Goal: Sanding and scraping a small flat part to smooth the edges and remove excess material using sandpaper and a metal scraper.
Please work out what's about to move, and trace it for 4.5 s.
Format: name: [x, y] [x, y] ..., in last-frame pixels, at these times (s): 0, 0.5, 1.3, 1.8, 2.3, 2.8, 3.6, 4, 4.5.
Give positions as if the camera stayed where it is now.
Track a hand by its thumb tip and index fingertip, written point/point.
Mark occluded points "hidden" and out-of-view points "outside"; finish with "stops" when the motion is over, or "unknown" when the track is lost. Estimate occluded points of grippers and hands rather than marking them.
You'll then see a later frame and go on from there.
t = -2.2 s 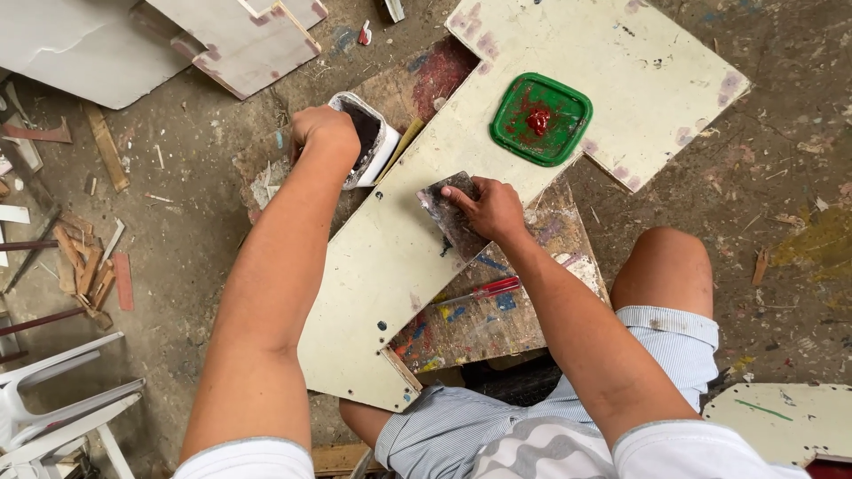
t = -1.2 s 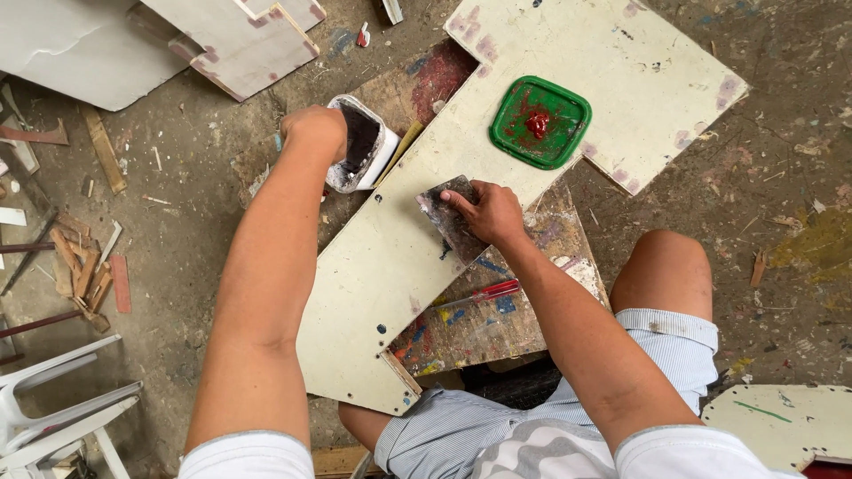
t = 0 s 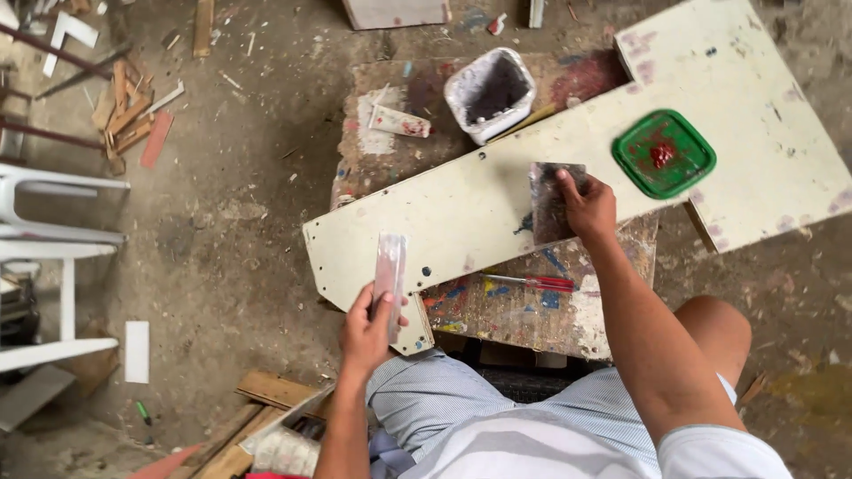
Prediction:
long narrow metal blade: [389, 282] [416, 307] [461, 371] [474, 372] [483, 365] [471, 345] [434, 334] [438, 351] [430, 337]
wide flat metal scraper: [556, 202] [520, 263] [535, 275] [538, 280] [540, 293] [552, 338] [526, 290] [537, 288] [567, 284]
left hand: [391, 295]/[396, 283] [411, 323]/[409, 297] [425, 359]/[445, 362] [433, 362]/[456, 361] [446, 362]/[464, 355] [439, 355]/[448, 335] [454, 384]/[465, 380] [455, 385]/[466, 379] [437, 380]/[449, 369]
right hand: [558, 174]/[560, 192] [532, 248]/[534, 239] [546, 294]/[528, 280] [536, 294]/[524, 290] [530, 302]/[521, 301] [539, 327]/[524, 330] [532, 298]/[562, 257] [540, 292]/[575, 265] [573, 298]/[613, 260]

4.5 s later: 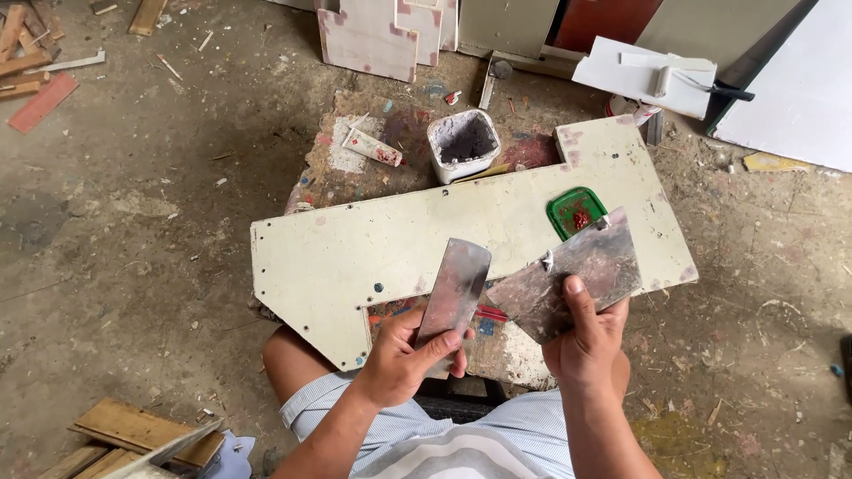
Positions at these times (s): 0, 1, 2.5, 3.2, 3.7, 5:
long narrow metal blade: [453, 301] [466, 354] [460, 365] [461, 333] [459, 329] [431, 319]
wide flat metal scraper: [567, 277] [567, 274] [546, 298] [564, 284] [535, 282] [508, 309]
left hand: [456, 338]/[465, 332] [457, 347]/[477, 325] [459, 353]/[479, 335] [455, 331]/[461, 307] [452, 330]/[454, 300] [423, 312]/[442, 334]
right hand: [575, 286]/[604, 264] [574, 260]/[569, 231] [551, 305]/[585, 262] [558, 289]/[597, 258] [525, 283]/[558, 257] [520, 306]/[527, 284]

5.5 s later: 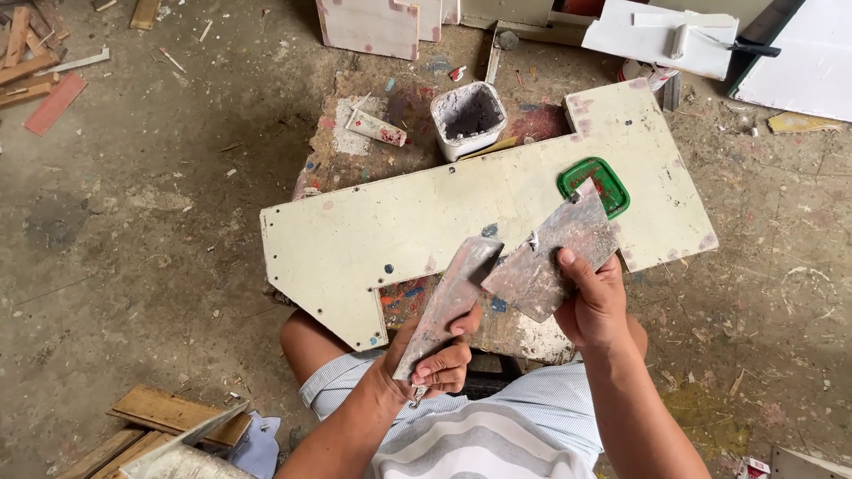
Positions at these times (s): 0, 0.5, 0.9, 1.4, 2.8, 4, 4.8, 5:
long narrow metal blade: [447, 310] [453, 315] [453, 321] [460, 300] [492, 271] [402, 336] [414, 339] [415, 338]
wide flat metal scraper: [552, 253] [572, 248] [570, 245] [570, 264] [561, 261] [646, 214] [642, 205] [642, 207]
left hand: [450, 313]/[452, 334] [455, 321]/[458, 342] [463, 325]/[458, 347] [457, 282]/[464, 302] [487, 268]/[469, 266] [388, 331]/[385, 318] [400, 333]/[398, 316] [402, 333]/[400, 315]
right hand: [564, 255]/[569, 232] [576, 249]/[590, 231] [568, 244]/[580, 227] [571, 257]/[582, 245] [553, 264]/[532, 257] [627, 227]/[612, 196] [622, 223]/[606, 191] [617, 225]/[606, 193]

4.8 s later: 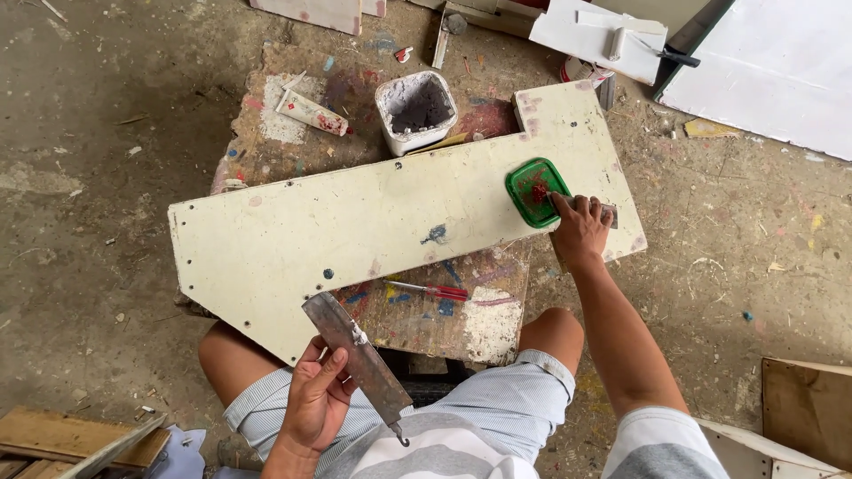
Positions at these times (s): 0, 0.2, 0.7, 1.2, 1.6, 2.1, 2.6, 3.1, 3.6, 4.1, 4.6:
long narrow metal blade: [358, 359] [359, 358] [409, 333] [464, 333] [436, 311] [409, 284] [437, 331] [431, 313] [415, 292] [416, 301] [412, 314]
wide flat metal scraper: [586, 210] [585, 212] [554, 247] [495, 298] [516, 282] [476, 323] [493, 316] [482, 304] [454, 304] [445, 311] [457, 311]
left hand: [343, 353]/[340, 333] [345, 354]/[343, 332] [397, 327]/[394, 306] [447, 315]/[441, 294] [415, 304]/[405, 282] [416, 305]/[418, 284] [427, 330]/[432, 315] [423, 311]/[422, 307] [417, 301]/[420, 299] [414, 307]/[419, 301] [402, 314]/[410, 300]
right hand: [566, 227]/[553, 194] [562, 229]/[553, 196] [555, 257]/[536, 226] [495, 316]/[471, 296] [526, 308]/[493, 292] [491, 316]/[494, 322] [502, 294]/[498, 293] [486, 313]/[467, 289] [472, 322]/[456, 285] [462, 327]/[442, 292] [475, 333]/[447, 305]

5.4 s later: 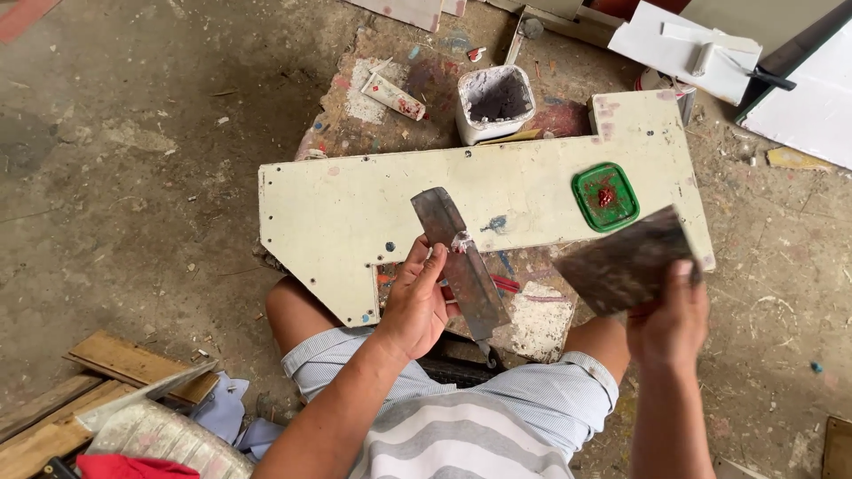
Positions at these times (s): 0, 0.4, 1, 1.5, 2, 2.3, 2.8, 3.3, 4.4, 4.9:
long narrow metal blade: [461, 263] [474, 270] [471, 269] [493, 264] [482, 316] [490, 285] [480, 270] [488, 324] [534, 313] [440, 267]
wide flat metal scraper: [626, 261] [570, 306] [567, 281] [547, 284] [581, 250] [573, 257] [547, 285] [574, 265] [590, 298] [588, 296]
left hand: [438, 246]/[450, 242] [461, 273]/[459, 240] [462, 270]/[461, 249] [489, 294]/[491, 262] [478, 302]/[487, 274] [481, 286]/[482, 267] [468, 273]/[474, 258] [484, 301]/[493, 305] [513, 293]/[514, 290] [425, 257]/[436, 251]
right hand: [678, 265]/[669, 246] [584, 287]/[571, 257] [593, 266]/[586, 259] [549, 273]/[553, 279] [602, 236]/[602, 231] [609, 260]/[595, 254] [547, 285]/[526, 270] [600, 261]/[575, 251] [598, 262]/[590, 270] [608, 276]/[587, 279]

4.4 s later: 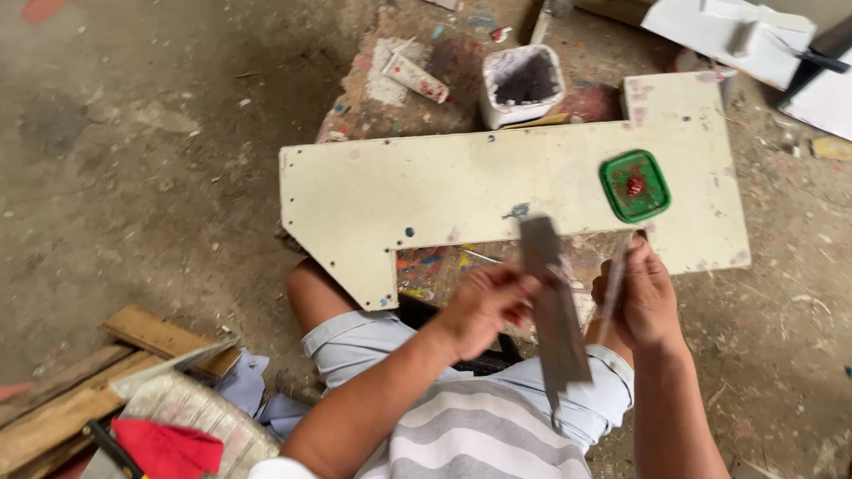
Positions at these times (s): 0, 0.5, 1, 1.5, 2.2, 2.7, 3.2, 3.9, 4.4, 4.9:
long narrow metal blade: [555, 303] [459, 255] [472, 269] [474, 253] [473, 247] [482, 257] [490, 262] [502, 282] [500, 283] [496, 257]
wide flat metal scraper: [614, 290] [612, 288] [574, 266] [509, 275] [508, 276] [525, 269] [549, 267] [571, 254] [578, 254] [591, 253]
left hand: [535, 282]/[535, 280] [444, 244]/[455, 238] [483, 294]/[456, 249] [484, 293]/[459, 250] [483, 288]/[463, 241] [492, 299]/[469, 250] [490, 310]/[466, 264] [505, 314]/[490, 250] [501, 313]/[489, 253] [485, 274]/[480, 235]
right hand: [624, 253]/[616, 261] [634, 268]/[612, 271] [575, 280]/[565, 244] [521, 296]/[495, 263] [517, 287]/[496, 252] [542, 289]/[503, 253] [559, 293]/[515, 260] [581, 293]/[528, 263] [583, 297]/[534, 268] [602, 261]/[596, 224]

